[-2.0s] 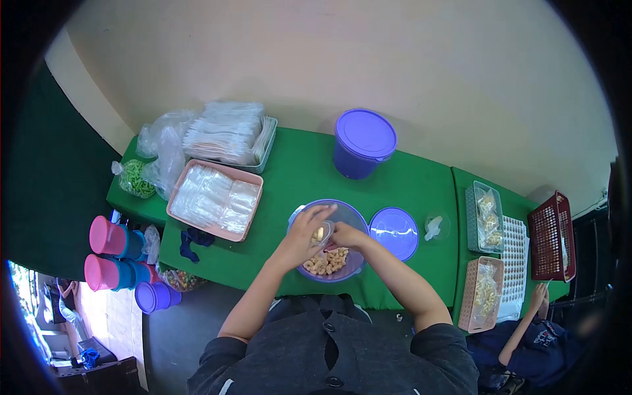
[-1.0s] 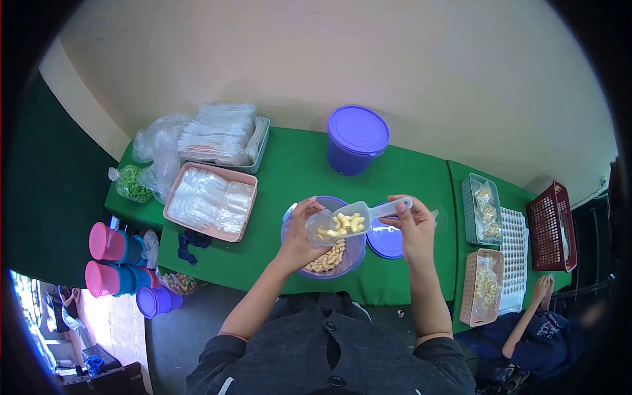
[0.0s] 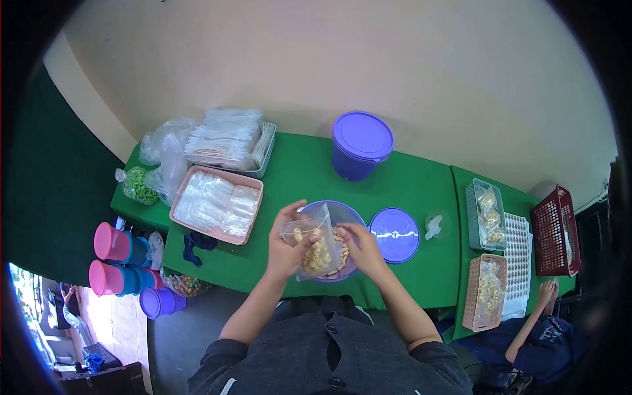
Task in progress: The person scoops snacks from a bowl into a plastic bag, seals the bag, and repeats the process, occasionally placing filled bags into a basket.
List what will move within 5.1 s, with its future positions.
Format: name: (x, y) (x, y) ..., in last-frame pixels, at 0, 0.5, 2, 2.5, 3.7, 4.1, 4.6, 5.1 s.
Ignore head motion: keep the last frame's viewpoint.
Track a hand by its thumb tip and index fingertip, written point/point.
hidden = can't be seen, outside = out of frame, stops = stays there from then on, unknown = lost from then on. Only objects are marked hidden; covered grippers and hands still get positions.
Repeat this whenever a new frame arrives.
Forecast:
translucent plastic scoop: (340, 225) (314, 238) stops
clear zip bag: (313, 245) (332, 250) (494, 220) (494, 220) hidden hidden hidden hidden
clear zip bag: hidden hidden hidden hidden (329, 239) (324, 263) (299, 276) (307, 264)
left hand: (320, 236)/(303, 203) (329, 246)/(330, 238) (238, 225)/(217, 201) (234, 213)/(225, 211) (340, 274)/(338, 240) (339, 277)/(342, 258) (329, 271)/(313, 255) (325, 266)/(303, 247)
right hand: (338, 237)/(339, 229) (343, 249)/(343, 241) (458, 228)/(456, 227) (440, 225)/(438, 220) (329, 269)/(348, 270) (332, 276)/(344, 276) (340, 233)/(326, 238) (333, 224)/(322, 234)

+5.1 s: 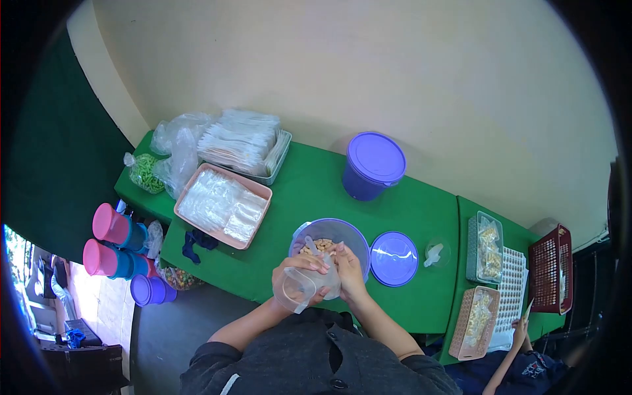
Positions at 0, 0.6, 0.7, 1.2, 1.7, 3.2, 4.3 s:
translucent plastic scoop: (314, 248) (309, 245) hidden hidden hidden (372, 254) (333, 248)
open purple snack bowl: (330, 256) (330, 256) (330, 256) (337, 277) (344, 276) (334, 257) (334, 257)
clear zip bag: (310, 281) (263, 238) (276, 247) (302, 264) (317, 267) (335, 247) (308, 234)
left hand: (329, 287)/(311, 266) (280, 230)/(263, 220) (290, 243)/(276, 231) (317, 271)/(307, 253) (332, 275)/(321, 259) (348, 263)/(344, 229) (326, 234)/(313, 217)
right hand: (340, 245)/(327, 253) (314, 254)/(309, 248) (314, 259)/(308, 251) (343, 268)/(344, 265) (355, 273)/(356, 271) (400, 254)/(401, 253) (342, 242)/(339, 238)

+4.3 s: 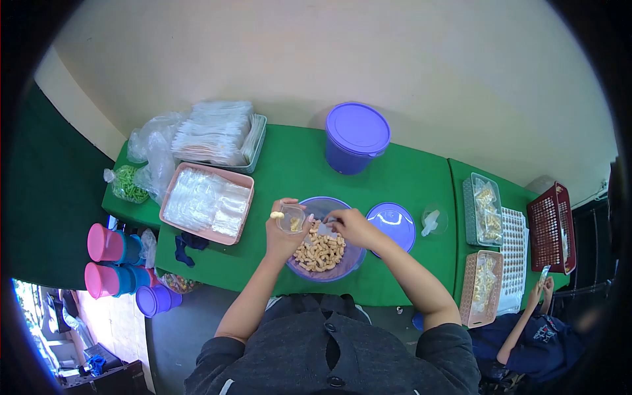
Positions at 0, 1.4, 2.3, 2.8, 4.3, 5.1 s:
translucent plastic scoop: (324, 229) (356, 229) (383, 217) hidden (358, 236) hidden
clear zip bag: (292, 221) (333, 235) (322, 235) (300, 236) (325, 256) (315, 256)
left hand: (312, 218)/(295, 202) (343, 245)/(339, 209) (342, 239)/(319, 207) (289, 212)/(291, 199) (341, 270)/(337, 217) (307, 223)/(302, 229)
right hand: (332, 224)/(327, 219) (380, 226)/(376, 215) (420, 222)/(415, 211) (334, 245)/(330, 242) (401, 218)/(391, 204) (342, 227)/(333, 223)

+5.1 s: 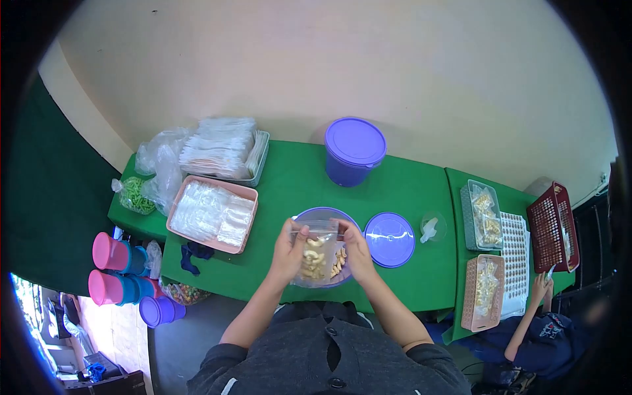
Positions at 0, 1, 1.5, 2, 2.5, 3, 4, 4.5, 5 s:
translucent plastic scoop: hidden (322, 250) (322, 250) (322, 250) (322, 250) (322, 250) (321, 258) (321, 261) (328, 269)
open purple snack bowl: (323, 247) (323, 247) (323, 247) (323, 247) (323, 247) (323, 247) (323, 247) (323, 247) (335, 262)
clear zip bag: (314, 253) (476, 248) (485, 229) stops
clear zip bag: hidden (236, 215) (224, 208) (251, 213) (307, 227) (295, 258) (288, 260) (279, 252) (301, 257)
left hand: (308, 227)/(303, 234) (235, 226)/(226, 218) (228, 224)/(220, 222) (261, 229)/(262, 220) (257, 236)/(254, 221) (330, 276)/(325, 253) (305, 263)/(290, 254) (293, 248)/(280, 238) (314, 261)/(303, 250)
right hand: (340, 230)/(333, 228) (485, 267)/(482, 263) (475, 260)/(471, 256) (343, 243)/(339, 236) (343, 252)/(348, 251) (328, 275)/(341, 274) (322, 231)/(321, 228) (338, 257)/(337, 255) (341, 272)/(340, 271)

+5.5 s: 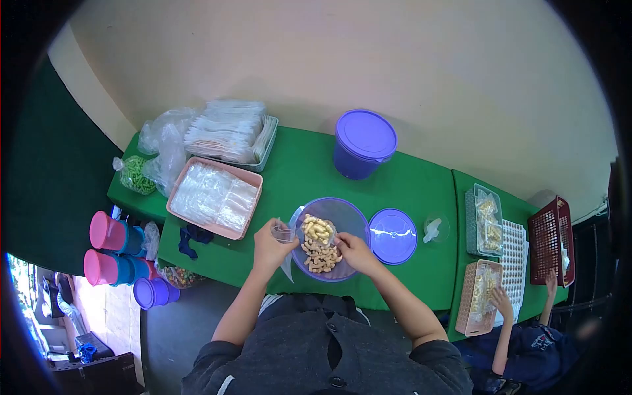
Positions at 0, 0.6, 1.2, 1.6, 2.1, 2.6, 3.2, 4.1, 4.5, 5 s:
translucent plastic scoop: (321, 232) (363, 225) (362, 236) (352, 237) (351, 229) (363, 228) (369, 230) hidden hidden hidden
clear zip bag: (283, 243) (272, 230) (325, 234) (330, 237) (339, 234) (335, 233) (333, 236) (318, 237) (334, 241) (369, 260)
left hand: (297, 239)/(285, 233) (302, 223)/(274, 202) (344, 252)/(343, 219) (342, 254)/(342, 225) (348, 248)/(341, 219) (347, 247)/(341, 217) (335, 249)/(336, 203) (320, 223)/(308, 210) (334, 225)/(329, 224) (360, 242)/(367, 233)
right hand: (335, 239)/(335, 244) (382, 228)/(381, 233) (380, 238)/(385, 238) (362, 236)/(366, 226) (363, 232)/(364, 219) (376, 233)/(381, 216) (381, 232)/(386, 215) (344, 233)/(344, 229) (347, 229)/(346, 224) (391, 246)/(387, 239)

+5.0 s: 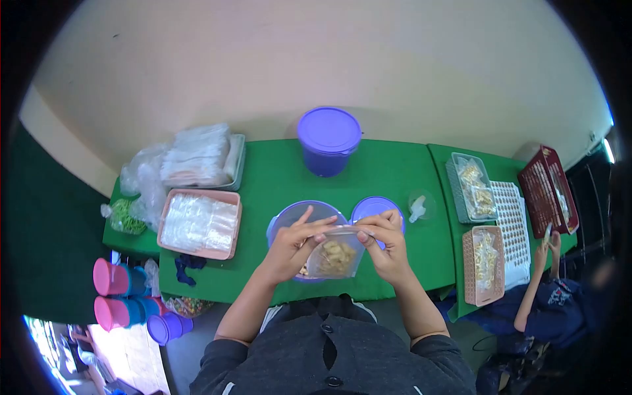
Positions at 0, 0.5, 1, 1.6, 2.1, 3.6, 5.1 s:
clear zip bag: (335, 253) (487, 253) (484, 260) stops
clear zip bag: hidden hidden (215, 220) (208, 211) (255, 219) (280, 256) (254, 256)
left hand: (325, 237)/(333, 227) (209, 235)/(198, 222) (216, 241)/(194, 221) (203, 232)/(204, 233) (246, 261)/(206, 254) (294, 267)/(281, 258) (266, 246)/(249, 234)
right hand: (358, 235)/(353, 228) (492, 271)/(493, 271) (450, 246)/(464, 246) (332, 223)/(337, 204) (285, 236)/(288, 237) (289, 275)/(284, 249) (315, 235)/(310, 231)

